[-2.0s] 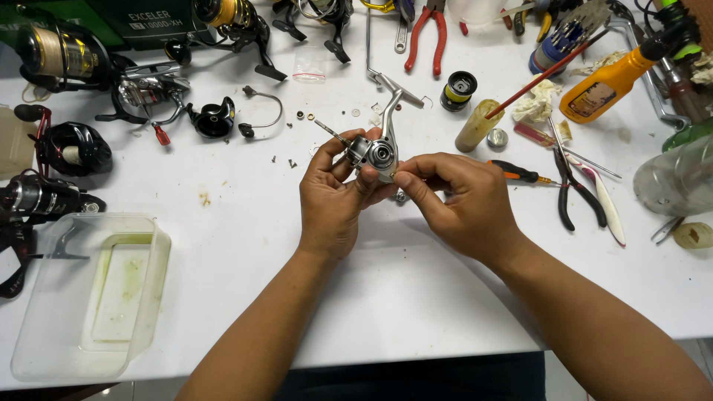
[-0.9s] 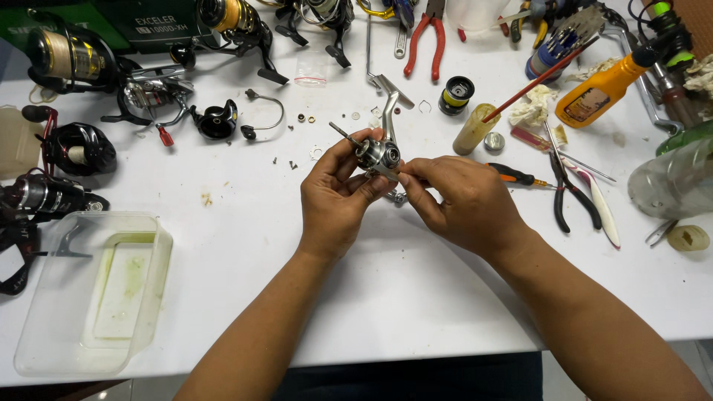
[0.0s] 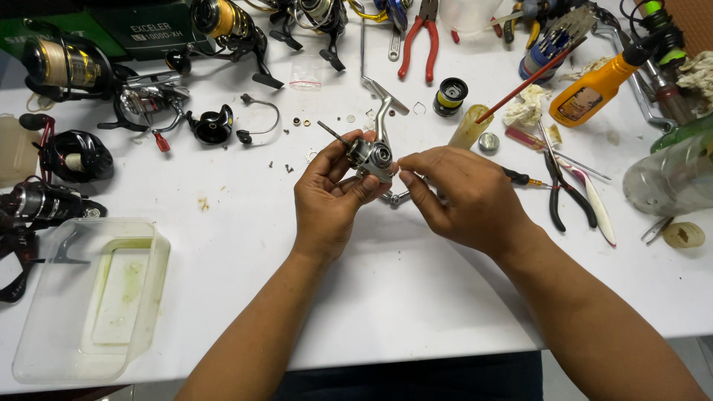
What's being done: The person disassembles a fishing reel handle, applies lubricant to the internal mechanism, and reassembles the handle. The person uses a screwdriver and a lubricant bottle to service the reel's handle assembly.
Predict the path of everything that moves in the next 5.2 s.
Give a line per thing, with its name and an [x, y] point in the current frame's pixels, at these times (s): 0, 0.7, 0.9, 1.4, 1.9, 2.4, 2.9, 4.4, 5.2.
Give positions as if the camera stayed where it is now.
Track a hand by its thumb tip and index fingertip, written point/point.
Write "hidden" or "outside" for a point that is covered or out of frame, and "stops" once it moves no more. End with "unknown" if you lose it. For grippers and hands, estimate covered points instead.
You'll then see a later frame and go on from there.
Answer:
left hand: [379, 177]/[358, 135] [381, 182]/[363, 138] [382, 182]/[364, 139] [378, 179]/[361, 137] [380, 181]/[361, 136] [381, 182]/[362, 138] [375, 177]/[356, 134] [360, 167]/[348, 123] [362, 169]/[353, 132]
right hand: [399, 171]/[394, 166] [397, 179]/[399, 173] [398, 180]/[399, 175] [395, 177]/[397, 177] [395, 181]/[394, 175] [392, 180]/[396, 175] [394, 176]/[391, 169] [511, 187]/[502, 163] [515, 140]/[522, 140]

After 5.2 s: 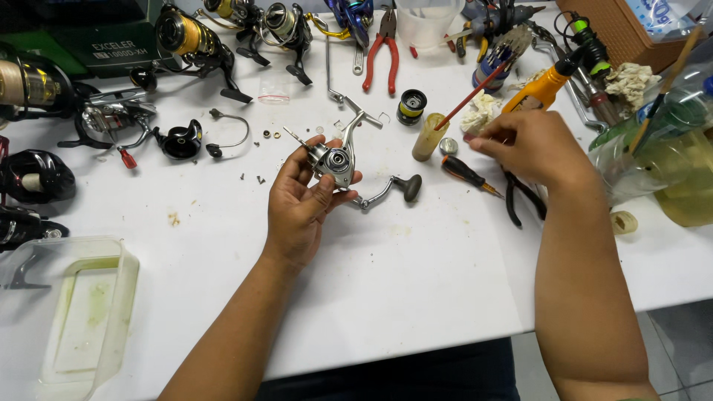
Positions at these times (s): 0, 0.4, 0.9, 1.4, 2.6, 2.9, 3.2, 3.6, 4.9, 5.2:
silver spinning reel body: [336, 159] [337, 160] [351, 168] [365, 177] stops
screwdriver with translucent pink handle: [501, 148] [511, 135] [608, 90] [413, 152] [405, 169] [406, 166] [409, 158] [412, 162] [407, 168] [407, 168]
left hand: [331, 177]/[322, 142] [331, 176]/[323, 142] [344, 184]/[337, 148] [356, 190]/[355, 159] [356, 189]/[354, 160] [358, 189]/[356, 161] stops
right hand: [471, 145]/[478, 145] [488, 140]/[490, 130] [674, 70]/[629, 83] [400, 166]/[436, 124] [394, 177]/[461, 138] [400, 174]/[459, 122] [420, 155]/[467, 112] [407, 166]/[468, 126] [438, 165]/[464, 134] [437, 163]/[463, 133]

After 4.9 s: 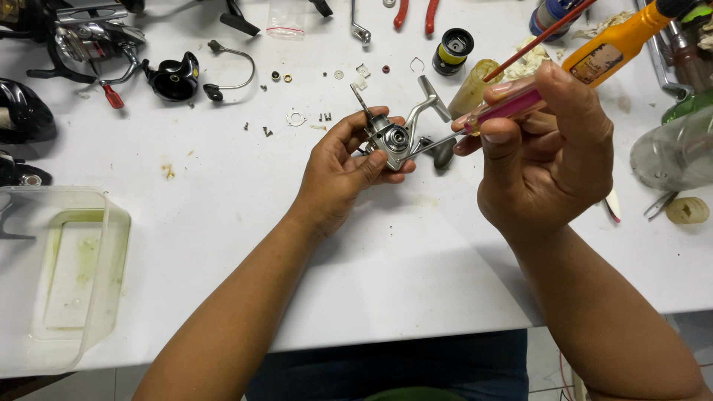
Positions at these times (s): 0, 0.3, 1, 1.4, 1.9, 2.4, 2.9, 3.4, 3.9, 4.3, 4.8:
right hand: [501, 125]/[551, 81] [499, 122]/[547, 81] [493, 127]/[536, 89] [496, 113]/[538, 52] [466, 115]/[544, 43] [456, 122]/[539, 62] [465, 123]/[542, 58] [458, 129]/[533, 66] [446, 123]/[540, 57] [448, 124]/[551, 58] [451, 129]/[535, 77]

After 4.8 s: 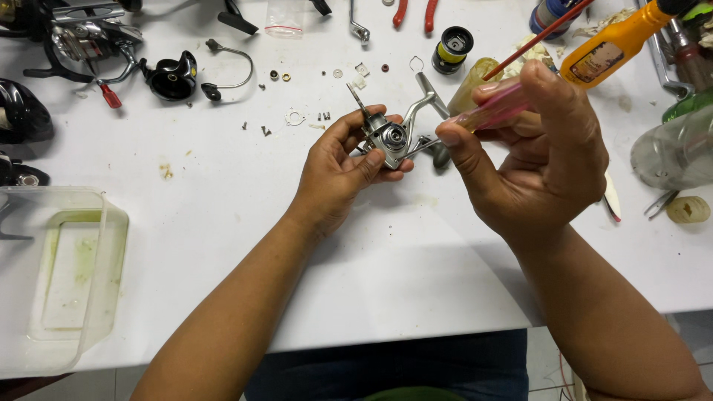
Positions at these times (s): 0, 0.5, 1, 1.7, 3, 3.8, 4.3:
screwdriver with translucent pink handle: [459, 126] [465, 130] [467, 135] [466, 139] [467, 144] [467, 140] [464, 139]
right hand: [451, 128]/[536, 76] [505, 133]/[528, 86] [492, 135]/[522, 93] [494, 141]/[520, 98] [466, 153]/[509, 115] [475, 140]/[509, 109] [496, 131]/[508, 97]

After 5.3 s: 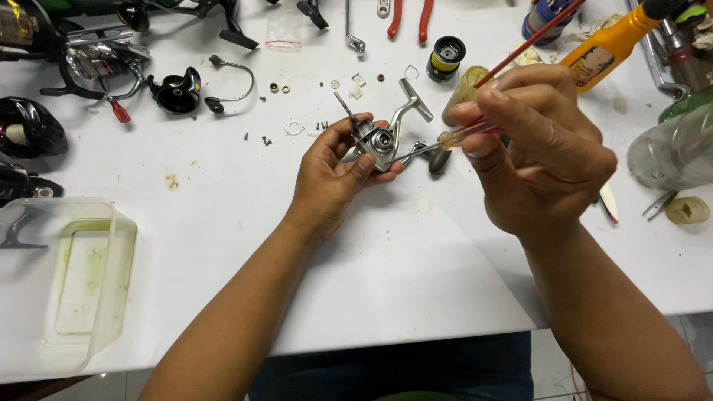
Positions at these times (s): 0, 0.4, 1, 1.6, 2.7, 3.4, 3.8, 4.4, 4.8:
screwdriver with translucent pink handle: [448, 139] [449, 134] [454, 133] [453, 121] [456, 130] [452, 127] [456, 126] [451, 127] [451, 130]
right hand: [475, 135]/[486, 97] [475, 132]/[489, 85] [464, 130]/[493, 81] [487, 103]/[504, 43] [465, 120]/[498, 78] [474, 111]/[492, 74] [477, 110]/[498, 71] [468, 115]/[494, 68] [453, 130]/[491, 81]

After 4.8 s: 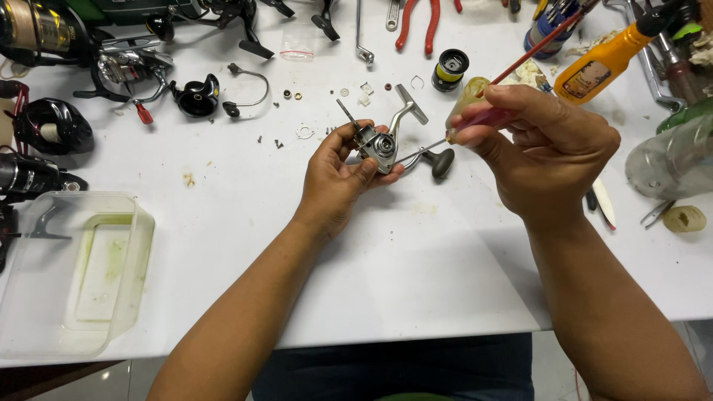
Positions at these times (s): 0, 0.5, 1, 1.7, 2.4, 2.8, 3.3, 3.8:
right hand: [456, 135]/[491, 90] [471, 119]/[484, 95] [484, 127]/[489, 70] [448, 123]/[478, 103] [454, 130]/[479, 108] [470, 130]/[473, 93] [448, 138]/[476, 111] [474, 132]/[473, 88]

